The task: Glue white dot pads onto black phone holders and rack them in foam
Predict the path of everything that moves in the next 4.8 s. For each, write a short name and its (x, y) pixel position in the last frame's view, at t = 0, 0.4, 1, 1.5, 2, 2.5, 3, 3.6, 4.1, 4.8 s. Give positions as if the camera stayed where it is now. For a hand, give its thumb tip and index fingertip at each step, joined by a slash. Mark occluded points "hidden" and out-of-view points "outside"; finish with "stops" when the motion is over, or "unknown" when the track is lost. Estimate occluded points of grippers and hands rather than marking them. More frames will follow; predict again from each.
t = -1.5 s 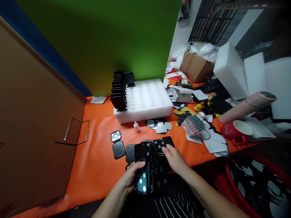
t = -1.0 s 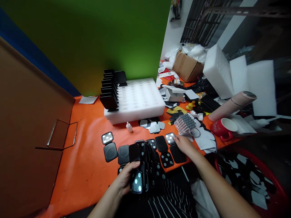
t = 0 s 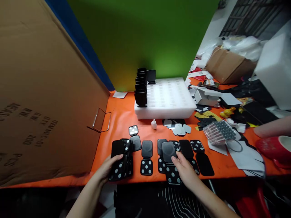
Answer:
stack of black phone holders: (121, 160) (119, 157) (118, 157) (112, 153) stops
black hinged phone holder: (171, 163) (161, 160) (154, 164) (143, 176) (166, 162) (152, 155) (151, 154) (152, 156) (150, 157) (153, 155)
black hinged phone holder: (135, 137) (135, 137) (135, 137) (135, 137) (134, 137) (130, 144) (128, 148) stops
black hinged phone holder: (147, 158) (147, 158) (147, 158) (147, 158) (146, 159) (142, 156) (139, 156) stops
left hand: (124, 156)/(124, 157) (123, 152)/(124, 151) (120, 153)/(119, 147) (113, 148)/(109, 139) (150, 167)/(149, 145) (140, 160)/(142, 149) (144, 167)/(145, 153) (155, 172)/(154, 153) (152, 171)/(152, 153) (154, 167)/(154, 150)
right hand: (173, 157)/(169, 154) (164, 154)/(160, 149) (157, 156)/(153, 152) (147, 166)/(142, 161) (170, 156)/(167, 149) (157, 155)/(160, 144) (150, 172)/(148, 155) (164, 163)/(157, 153) (166, 159)/(159, 152) (168, 153)/(163, 146)

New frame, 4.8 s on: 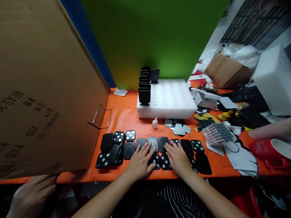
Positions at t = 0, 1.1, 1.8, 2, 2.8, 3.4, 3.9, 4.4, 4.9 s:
small white glue bottle: (155, 124) hidden (138, 129) (138, 129) (140, 132) (152, 143) (147, 149) (161, 149) (166, 157)
left hand: (154, 165)/(155, 148) (139, 167)/(139, 153) (141, 166)/(141, 154) (141, 166)/(141, 154) (141, 166)/(141, 154) (140, 164)/(136, 151) (137, 170)/(140, 166) (142, 175)/(145, 171) (153, 179)/(156, 170)

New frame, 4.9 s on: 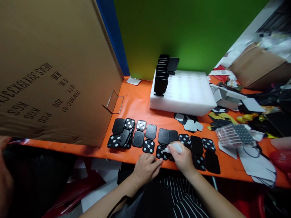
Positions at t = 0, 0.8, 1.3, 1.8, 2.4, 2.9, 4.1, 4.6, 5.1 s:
small white glue bottle: (175, 148) (187, 150) (197, 153) (201, 137) (205, 134) (213, 153) (223, 157) (225, 163) (243, 158)
left hand: (159, 166)/(163, 159) (164, 169)/(168, 160) (170, 169)/(173, 161) (190, 175)/(191, 161) (188, 175)/(189, 160) (187, 175)/(188, 160) (198, 178)/(201, 164) (199, 179)/(200, 164) (222, 183)/(226, 168)
right hand: (169, 147)/(169, 146) (183, 147)/(183, 147) (194, 149)/(193, 150) (198, 132)/(197, 135) (204, 130)/(203, 133) (221, 150)/(217, 154) (220, 151)/(218, 153) (222, 158)/(220, 158) (252, 156)/(246, 158)

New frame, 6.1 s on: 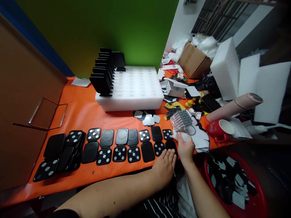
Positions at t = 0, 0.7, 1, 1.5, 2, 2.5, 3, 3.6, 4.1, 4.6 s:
small white glue bottle: (181, 137) (182, 137) (155, 136) (103, 114) stops
black square pad: hidden hidden hidden (138, 115) (146, 118) (164, 147) (166, 146) (159, 149) stops
left hand: (174, 169)/(177, 156) (177, 168)/(177, 153) (155, 146)/(151, 132) (108, 114)/(104, 112) (107, 131)/(104, 120) (154, 158)/(160, 139) (156, 157)/(160, 138) (156, 163)/(158, 139) unknown
right hand: (179, 134)/(181, 134) (183, 134)/(181, 134) (160, 132)/(151, 136) (136, 118)/(139, 114) (150, 119)/(150, 121) (168, 149)/(170, 153) (171, 149)/(171, 152) (165, 150)/(165, 153) stops

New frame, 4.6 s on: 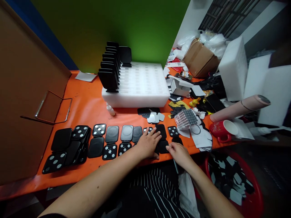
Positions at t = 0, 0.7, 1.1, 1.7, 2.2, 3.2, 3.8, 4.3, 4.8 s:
black square pad: hidden hidden hidden hidden hidden (162, 117) (172, 133) stops
right hand: (168, 146)/(170, 151) (168, 147)/(169, 151) (168, 146)/(170, 152) (168, 153)/(166, 148) (163, 154)/(162, 147) (163, 119)/(162, 119) (176, 132)/(176, 136) stops

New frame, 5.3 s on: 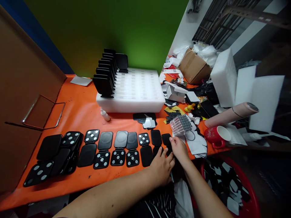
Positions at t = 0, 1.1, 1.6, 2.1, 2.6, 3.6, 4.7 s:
black square pad: hidden hidden hidden (149, 123) (158, 125) (143, 139) (143, 139)
left hand: (175, 180)/(177, 159) (175, 179)/(177, 158) (171, 183)/(175, 160) (174, 180)/(173, 162) (152, 174)/(151, 157) (154, 179)/(151, 154) (153, 179)/(151, 154)
right hand: (171, 138)/(170, 142) (172, 140)/(172, 140) (167, 146)/(164, 142) (151, 127)/(151, 120) (158, 125)/(158, 127) (147, 136)/(150, 140) (144, 138)/(149, 139)

